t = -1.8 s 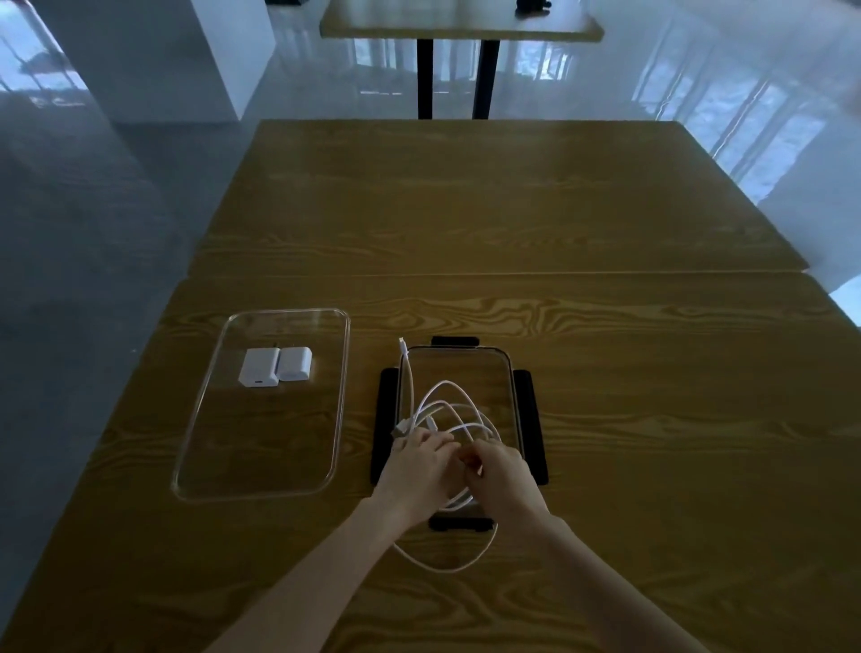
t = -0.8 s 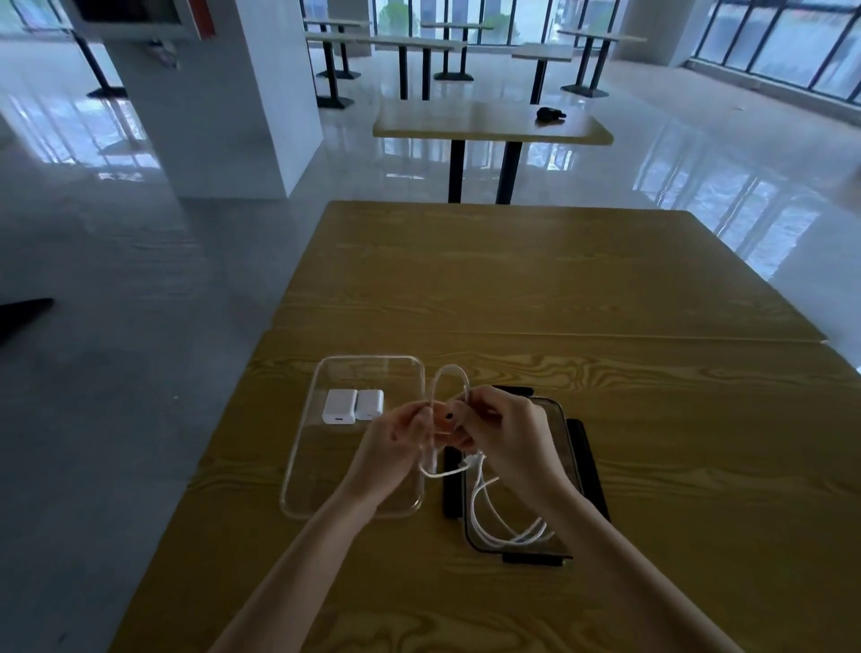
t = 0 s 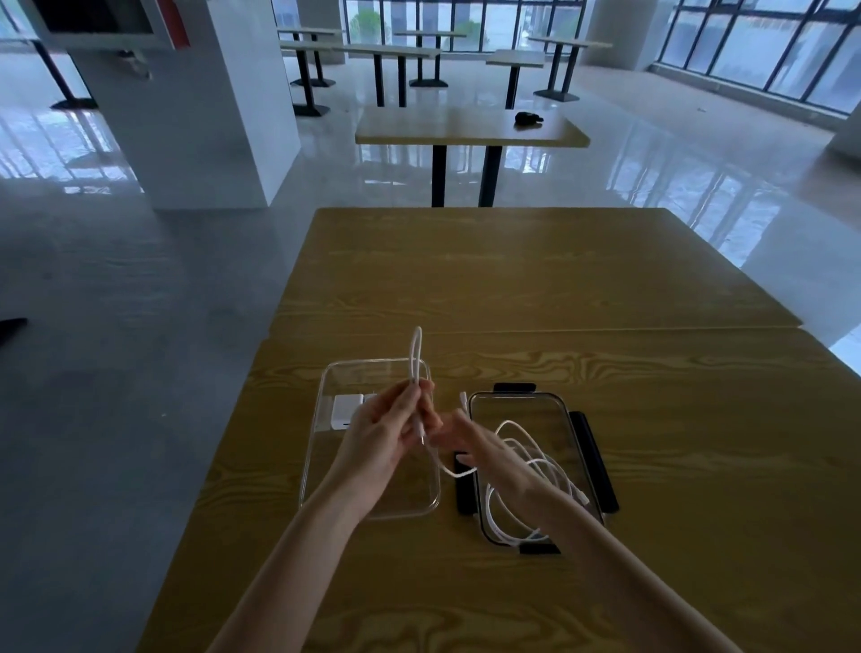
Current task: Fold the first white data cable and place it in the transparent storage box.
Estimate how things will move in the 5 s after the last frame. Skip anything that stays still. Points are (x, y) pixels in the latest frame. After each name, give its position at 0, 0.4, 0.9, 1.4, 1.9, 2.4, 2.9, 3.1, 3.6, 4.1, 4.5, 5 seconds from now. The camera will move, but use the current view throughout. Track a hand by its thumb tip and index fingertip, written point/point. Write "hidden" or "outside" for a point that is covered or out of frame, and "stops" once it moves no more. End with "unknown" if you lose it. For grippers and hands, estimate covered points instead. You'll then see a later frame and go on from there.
white data cable: (420, 404) (427, 430) (462, 434) (446, 420) (456, 408) (416, 377) (389, 342) (425, 365) (478, 406) (432, 377) (450, 396) (445, 406)
white data cable: (530, 487) (530, 487) (530, 487) (530, 487) (491, 527) (488, 548) (517, 536) (531, 488) (538, 474) stops
left hand: (419, 394)/(439, 396) (419, 424)/(426, 423) (452, 450)/(466, 454) (425, 424)/(445, 436) (456, 410)/(478, 428) (415, 368)/(434, 377) (391, 336)/(409, 352) (418, 369)/(430, 385) (467, 417)/(480, 438) (423, 393)/(441, 404) (444, 402)/(463, 414) (454, 413)/(468, 426)
right hand: (448, 422)/(418, 441) (457, 456)/(452, 448) (460, 422)/(473, 408) (470, 421)/(464, 420) (460, 383)/(457, 384) (433, 445)/(409, 450) (474, 440)/(461, 438) (486, 405)/(474, 396) (493, 362)/(486, 353) (486, 362)/(478, 369) (450, 392)/(453, 408) (441, 393)/(449, 405)

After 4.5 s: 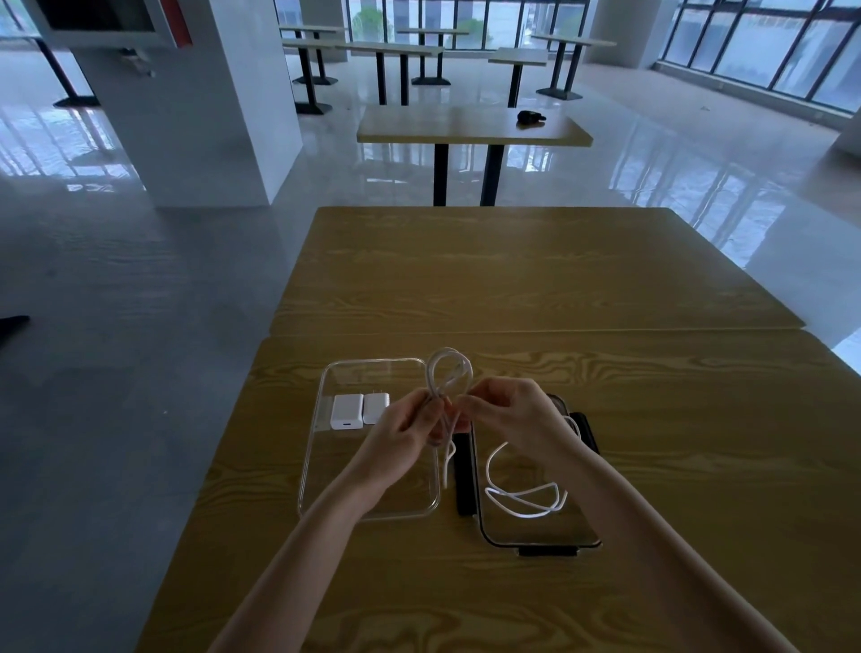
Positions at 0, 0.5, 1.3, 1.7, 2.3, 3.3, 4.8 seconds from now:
white data cable: (449, 397) (445, 407) (402, 391) (436, 424) (447, 413) (451, 424) (430, 374)
left hand: (444, 403)/(463, 415) (453, 415)/(467, 428) (405, 405)/(413, 419) (440, 443)/(453, 452) (453, 431)/(463, 439) (455, 457)/(453, 474) (419, 402)/(430, 413)
right hand: (449, 393)/(452, 410) (440, 394)/(449, 407) (455, 441)/(452, 441) (458, 410)/(461, 400) (467, 402)/(476, 394) (462, 390)/(452, 387) (448, 399)/(438, 417)

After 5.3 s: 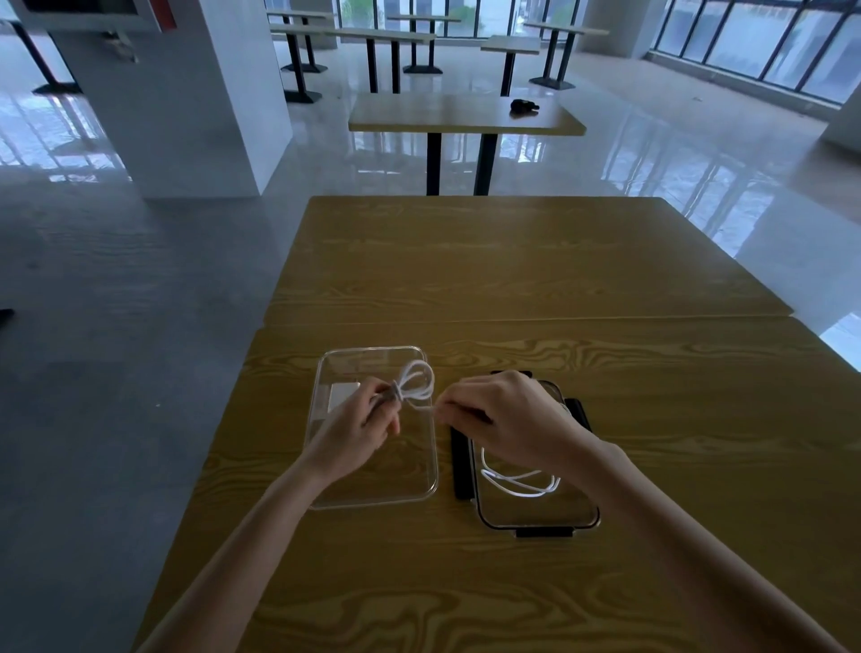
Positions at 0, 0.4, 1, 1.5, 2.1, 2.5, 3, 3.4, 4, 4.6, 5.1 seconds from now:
white data cable: (409, 386) (464, 416) (422, 375) (429, 367) (436, 367) (441, 373) (446, 383) (438, 382) (414, 407) (355, 436) (348, 438)
left hand: (400, 406)/(406, 408) (443, 437)/(457, 437) (412, 393)/(418, 409) (424, 384)/(436, 381) (436, 383)/(446, 369) (444, 389)/(449, 369) (444, 399)/(460, 375) (437, 403)/(449, 378) (408, 415)/(412, 406) (346, 435)/(346, 429) (343, 440)/(352, 434)
right hand: (435, 402)/(438, 410) (455, 364)/(457, 393) (431, 411)/(442, 431) (433, 396)/(444, 409) (446, 386)/(435, 399) (449, 382)/(434, 400) (468, 367)/(454, 374) (463, 377)/(450, 378) (408, 398)/(411, 388) (347, 437)/(358, 418) (354, 456)/(351, 449)

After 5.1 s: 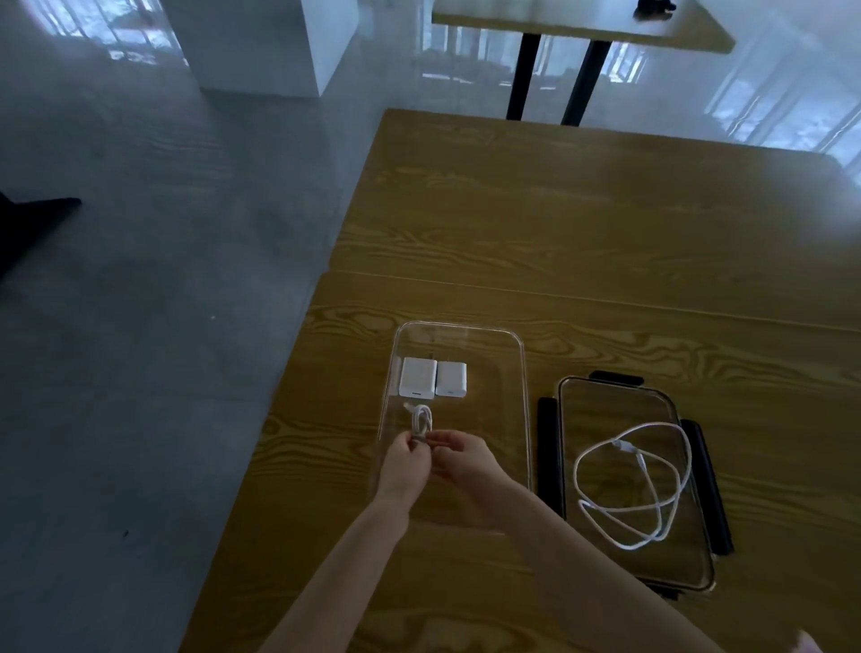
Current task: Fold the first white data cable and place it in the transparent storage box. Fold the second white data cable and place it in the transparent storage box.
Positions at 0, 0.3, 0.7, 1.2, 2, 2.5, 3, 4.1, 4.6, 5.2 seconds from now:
white data cable: (632, 483) (632, 483) (632, 483) (632, 483) (628, 478) (634, 489) (662, 520) (641, 537) (543, 460) (609, 510)
left hand: (423, 442)/(431, 431) (429, 437)/(435, 427) (456, 428)/(457, 405) (588, 469)/(597, 458) (670, 488)/(661, 501) (691, 502)/(680, 509) (677, 463)/(664, 433) (650, 512)/(670, 528) (560, 411)/(584, 430) (588, 493)/(592, 516)
right hand: (431, 457)/(425, 443) (432, 451)/(428, 436) (487, 435)/(476, 410) (657, 480)/(640, 464) (675, 464)/(669, 452) (675, 453)/(673, 454) (678, 463)/(677, 463) (658, 428)/(639, 429) (574, 516)/(543, 511) (611, 468)/(617, 457)

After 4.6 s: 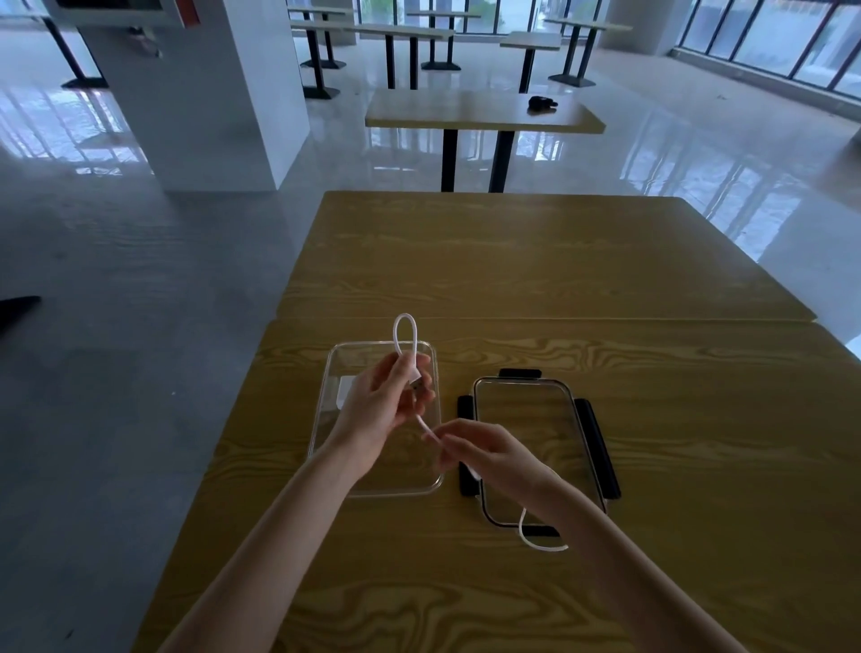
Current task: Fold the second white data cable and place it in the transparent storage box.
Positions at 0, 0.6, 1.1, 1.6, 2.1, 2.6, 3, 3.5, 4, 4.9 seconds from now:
white data cable: (420, 404) (470, 433) (458, 431) (454, 425) (457, 432) (421, 383) (441, 403) (466, 427) (451, 416) (453, 411)
left hand: (414, 356)/(433, 367) (446, 416)/(457, 439) (433, 418)/(448, 443) (438, 399)/(454, 422) (464, 413)/(481, 433) (421, 357)/(439, 373) (431, 395)/(442, 413) (459, 425)/(474, 444) (444, 407)/(455, 432) (455, 404)/(474, 423)
right hand: (442, 439)/(424, 443) (460, 395)/(459, 384) (453, 388)/(452, 374) (470, 387)/(460, 381) (468, 374)/(465, 369) (434, 420)/(407, 456) (453, 428)/(453, 417) (446, 411)/(455, 401) (448, 400)/(458, 384) (447, 387)/(465, 396)

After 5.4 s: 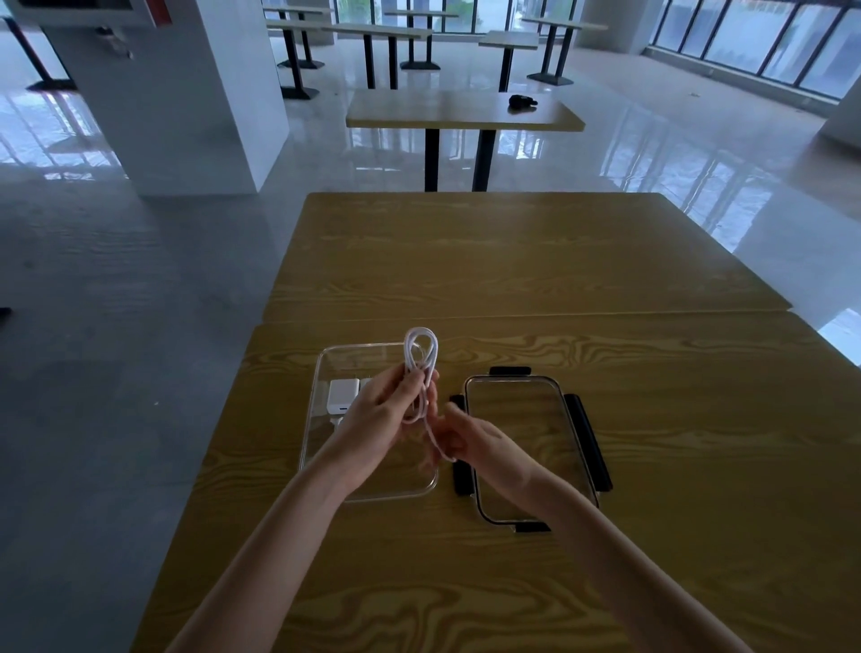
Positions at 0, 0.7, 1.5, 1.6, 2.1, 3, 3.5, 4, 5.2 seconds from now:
white data cable: (421, 378) (436, 437) (445, 426) (448, 424) (438, 418) (438, 412) (444, 386) (440, 391) (434, 422)
left hand: (428, 378)/(445, 390) (439, 439)/(454, 458) (448, 426)/(467, 445) (454, 422)/(478, 431) (446, 408)/(466, 416) (429, 428)/(438, 444) (429, 410)/(438, 406) (420, 402)/(425, 400) (416, 420)/(424, 422)
right hand: (438, 409)/(413, 452) (447, 419)/(440, 414) (461, 391)/(462, 395) (461, 387)/(461, 391) (454, 372)/(443, 381) (472, 362)/(455, 355) (469, 395)/(459, 392) (442, 424)/(471, 452) (429, 433)/(458, 460)

